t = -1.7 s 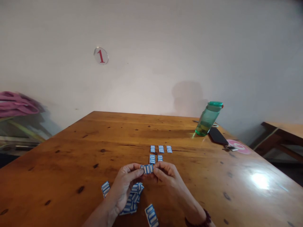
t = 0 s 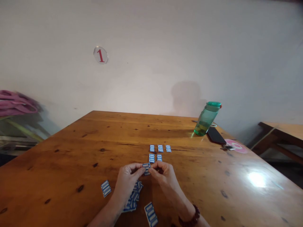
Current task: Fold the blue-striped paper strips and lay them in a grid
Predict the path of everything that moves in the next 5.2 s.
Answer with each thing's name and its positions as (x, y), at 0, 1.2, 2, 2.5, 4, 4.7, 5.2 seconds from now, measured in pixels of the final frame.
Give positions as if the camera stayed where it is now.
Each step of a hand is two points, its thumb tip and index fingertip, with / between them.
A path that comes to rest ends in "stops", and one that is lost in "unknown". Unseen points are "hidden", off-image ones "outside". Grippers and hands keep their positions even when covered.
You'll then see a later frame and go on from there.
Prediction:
left hand: (147, 168)/(149, 169) (147, 167)/(147, 168) (148, 167)/(149, 169) (146, 168)/(148, 168) (141, 182)/(142, 165) (147, 173)/(147, 172) (146, 169)/(144, 171)
right hand: (148, 169)/(149, 173) (149, 165)/(151, 169) (148, 167)/(149, 168) (149, 167)/(150, 169) (155, 171)/(152, 172) (147, 170)/(149, 174) (150, 165)/(150, 170)

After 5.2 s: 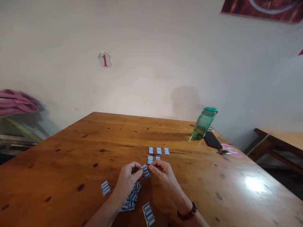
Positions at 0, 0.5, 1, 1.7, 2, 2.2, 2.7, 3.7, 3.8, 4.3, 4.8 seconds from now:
blue-striped paper strip: (146, 171) (146, 172) (163, 160) (165, 159) stops
left hand: (145, 170)/(143, 172) (144, 170)/(143, 174) (134, 159)/(134, 158) (133, 159)/(134, 159) (133, 159)/(134, 159) (132, 159)/(133, 159) (132, 159)/(133, 158) (126, 155)/(127, 155) (120, 151)/(122, 151) (97, 195)/(101, 189) outside/(127, 204)
right hand: (149, 166)/(149, 171) (148, 170)/(148, 174) (165, 159)/(169, 164) unknown

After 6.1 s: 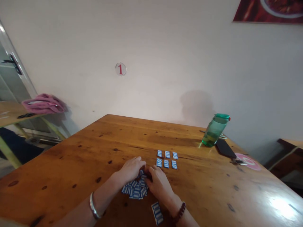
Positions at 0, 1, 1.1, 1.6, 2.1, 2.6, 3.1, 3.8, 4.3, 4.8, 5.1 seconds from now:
blue-striped paper strip: (141, 172) (139, 170) (138, 166) (151, 163) (153, 162) (150, 163) (155, 162) stops
left hand: (140, 169)/(143, 172) (138, 168)/(141, 171) (138, 163)/(141, 164) (149, 157)/(148, 158) (154, 162)/(151, 163) (152, 162)/(154, 160) (157, 164)/(160, 164) (151, 159)/(154, 161) (155, 164)/(154, 162) (156, 164)/(156, 165) (154, 165)/(155, 167)
right hand: (149, 178)/(146, 176) (147, 177)/(144, 176) (147, 174)/(145, 175) (154, 160)/(155, 164) (154, 160)/(156, 164) (152, 162)/(152, 165) (156, 161)/(157, 164) stops

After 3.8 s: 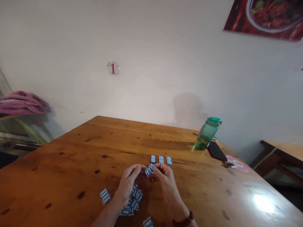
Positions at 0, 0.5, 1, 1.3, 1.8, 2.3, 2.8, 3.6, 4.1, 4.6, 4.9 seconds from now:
blue-striped paper strip: (150, 170) (148, 170) (147, 170) (148, 170) (149, 171) (147, 176) (147, 177) (145, 176) (129, 163) stops
left hand: (144, 167)/(147, 169) (148, 173)/(147, 170) (149, 173)/(149, 173) (147, 173)/(148, 176) (148, 174)/(150, 173) (148, 177)/(151, 176) (147, 176)/(149, 176) (144, 174)/(144, 174) (130, 162)/(127, 163) stops
right hand: (152, 166)/(151, 170) (150, 167)/(151, 171) (150, 168)/(150, 170) (151, 167)/(151, 171) (148, 169)/(150, 172) (147, 171)/(149, 174) (148, 172)/(149, 177) (147, 172)/(147, 175) (145, 188)/(133, 190) (137, 185)/(141, 181) (139, 185)/(139, 182)

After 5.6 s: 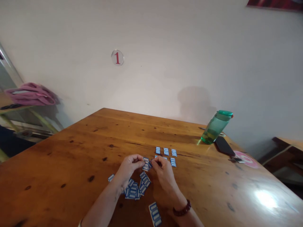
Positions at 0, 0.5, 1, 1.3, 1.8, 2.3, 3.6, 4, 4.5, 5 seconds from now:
blue-striped paper strip: (146, 165) (147, 164) (147, 163) (148, 164) (148, 165) (149, 163) (150, 162) (149, 163) (139, 154) (131, 149)
left hand: (148, 162)/(145, 163) (149, 161)/(146, 162) (149, 161)/(146, 161) (149, 162)/(145, 162) (150, 163)/(147, 163) (150, 163)/(149, 165) (150, 162)/(149, 165) (150, 162)/(150, 164) (140, 154)/(139, 154) (132, 149)/(129, 150)
right hand: (151, 160)/(151, 166) (151, 159)/(152, 164) (151, 159)/(152, 165) (151, 159)/(151, 166) (150, 161)/(151, 169) (150, 161)/(152, 166) (151, 161)/(152, 165) (150, 161)/(152, 165) (150, 166)/(147, 167) (143, 183)/(135, 187)

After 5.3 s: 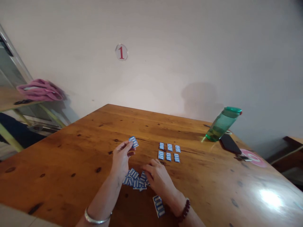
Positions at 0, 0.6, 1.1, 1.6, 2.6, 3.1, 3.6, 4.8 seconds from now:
blue-striped paper strip: (134, 143) (134, 143) (139, 146) (146, 152) (152, 156) (153, 156) (153, 157) (134, 143)
blue-striped paper strip: hidden (134, 173) (149, 162) (155, 157) (154, 156) (154, 157) (154, 157) hidden
left hand: (134, 143)/(132, 143) (134, 143)/(132, 144) (139, 146)/(137, 146) (148, 151)/(146, 152) (153, 153)/(152, 156) (154, 154)/(153, 157) (156, 156)/(155, 157) (136, 143)/(133, 143)
right hand: (146, 171)/(139, 170) (138, 174)/(132, 165) (149, 158)/(148, 160) (155, 155)/(155, 156) (156, 153)/(155, 156) (156, 153)/(156, 157) (156, 153)/(156, 157) (136, 179)/(134, 176)

